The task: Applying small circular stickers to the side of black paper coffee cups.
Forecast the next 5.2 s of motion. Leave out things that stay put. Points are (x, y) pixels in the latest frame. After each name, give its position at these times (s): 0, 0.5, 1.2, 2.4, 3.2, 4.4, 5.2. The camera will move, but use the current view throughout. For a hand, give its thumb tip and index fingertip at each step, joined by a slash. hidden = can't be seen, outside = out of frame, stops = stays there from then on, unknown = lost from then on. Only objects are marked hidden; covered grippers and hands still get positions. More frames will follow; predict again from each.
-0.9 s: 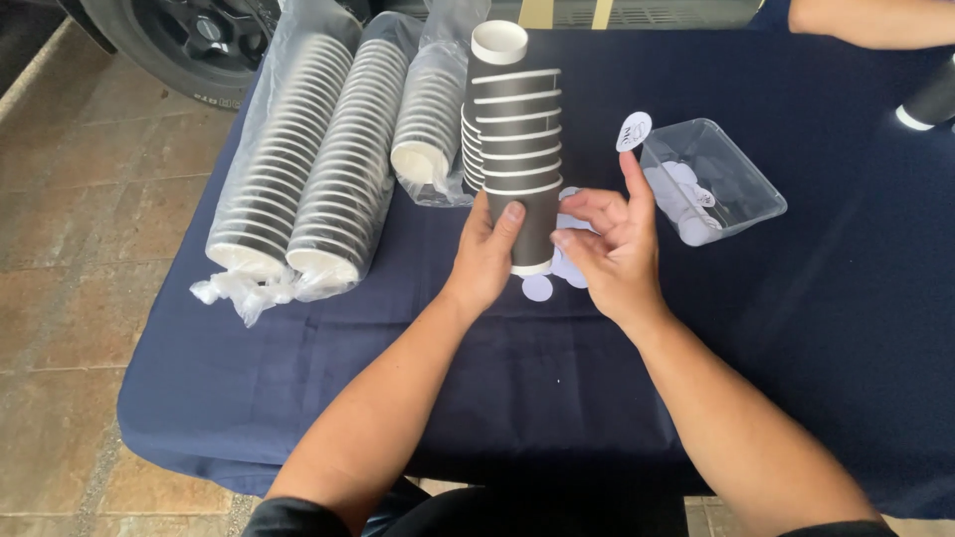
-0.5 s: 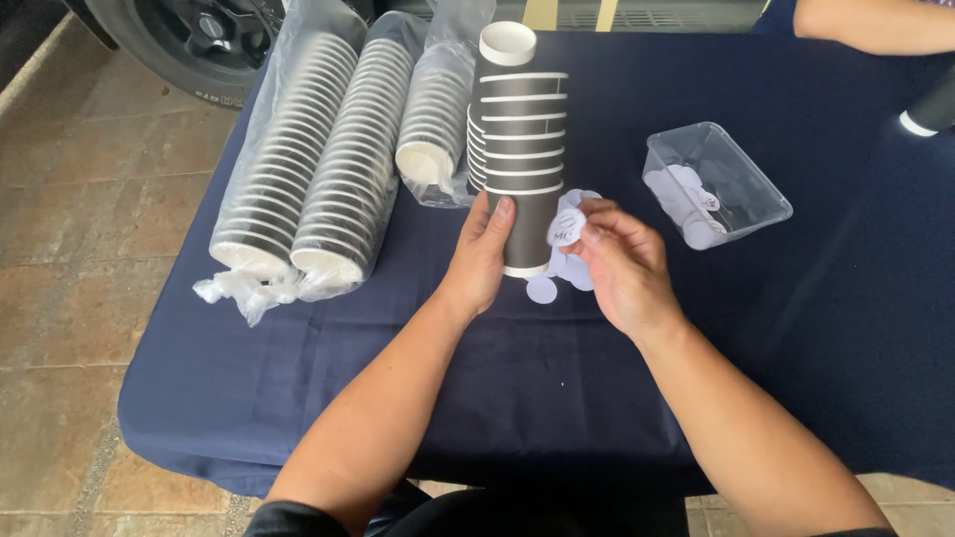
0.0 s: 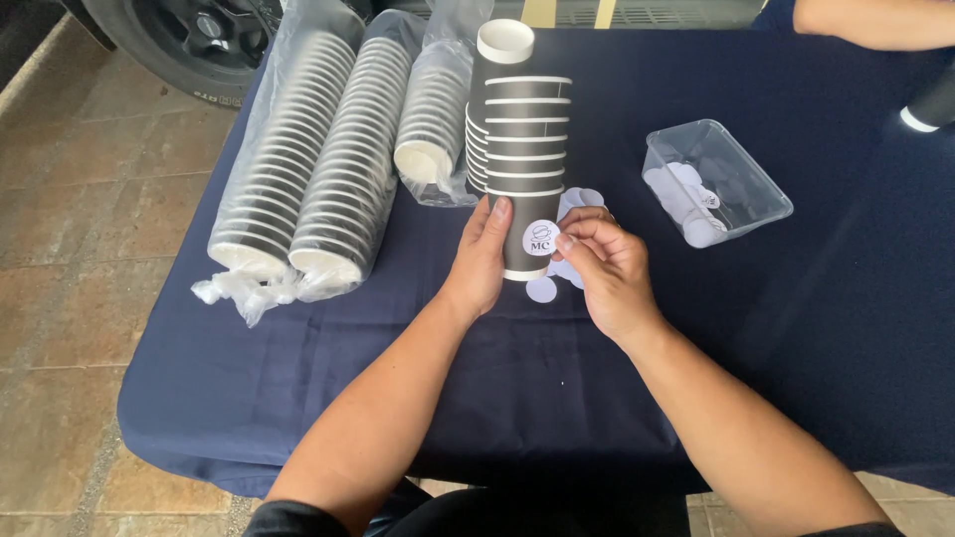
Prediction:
stack of black paper cups: (527, 154) (530, 157) (551, 167) (687, 178) (554, 255) (505, 225) (643, 144)
single black paper cup: (524, 236) (526, 239) (539, 251) (548, 298) (486, 189) (474, 150) hidden
round white logo sticker: (540, 237) (541, 236) (553, 246) (550, 314) (519, 204) hidden hidden
left hand: (509, 187)/(532, 191) (512, 191)/(532, 195) (533, 207)/(543, 208) (580, 306)/(582, 274) (508, 200)/(475, 163) (501, 196)/(464, 152) (504, 136)/(464, 106)
right hand: (558, 241)/(556, 244) (555, 239)/(557, 240) (523, 261)/(576, 210) (730, 165)/(648, 158) (527, 307)/(549, 206) (519, 295)/(523, 234) (719, 151)/(726, 143)

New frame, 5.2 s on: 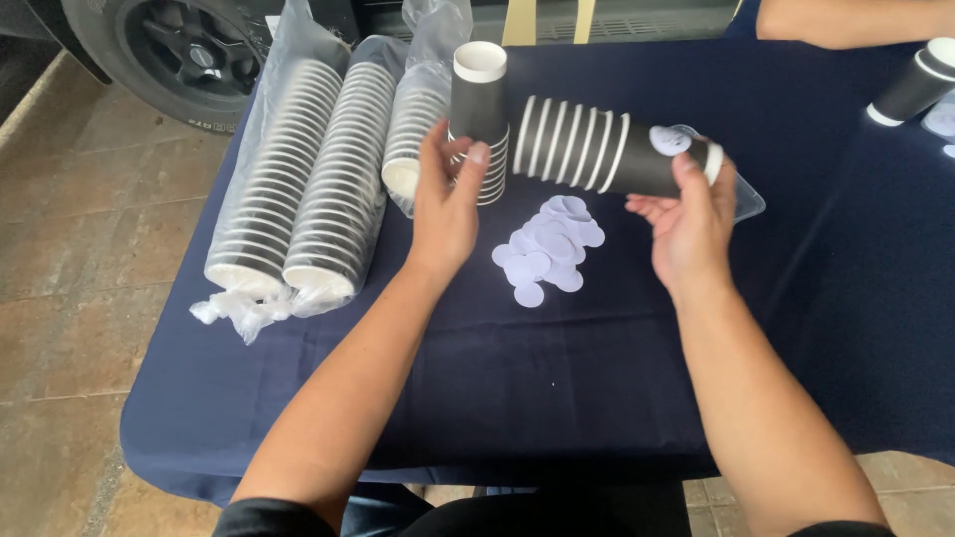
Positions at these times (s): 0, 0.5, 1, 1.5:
stack of black paper cups: (615, 151) (579, 125) (537, 111) (539, 96)
stack of black paper cups: (479, 119) (482, 122) (450, 187) (455, 207)
left hand: (480, 149)/(443, 123) (510, 135)/(462, 93) (476, 207)/(434, 142) (494, 244)/(441, 164)
right hand: (687, 154)/(694, 146) (587, 102)/(625, 50) (539, 90)/(577, 24) (446, 205)/(424, 117)

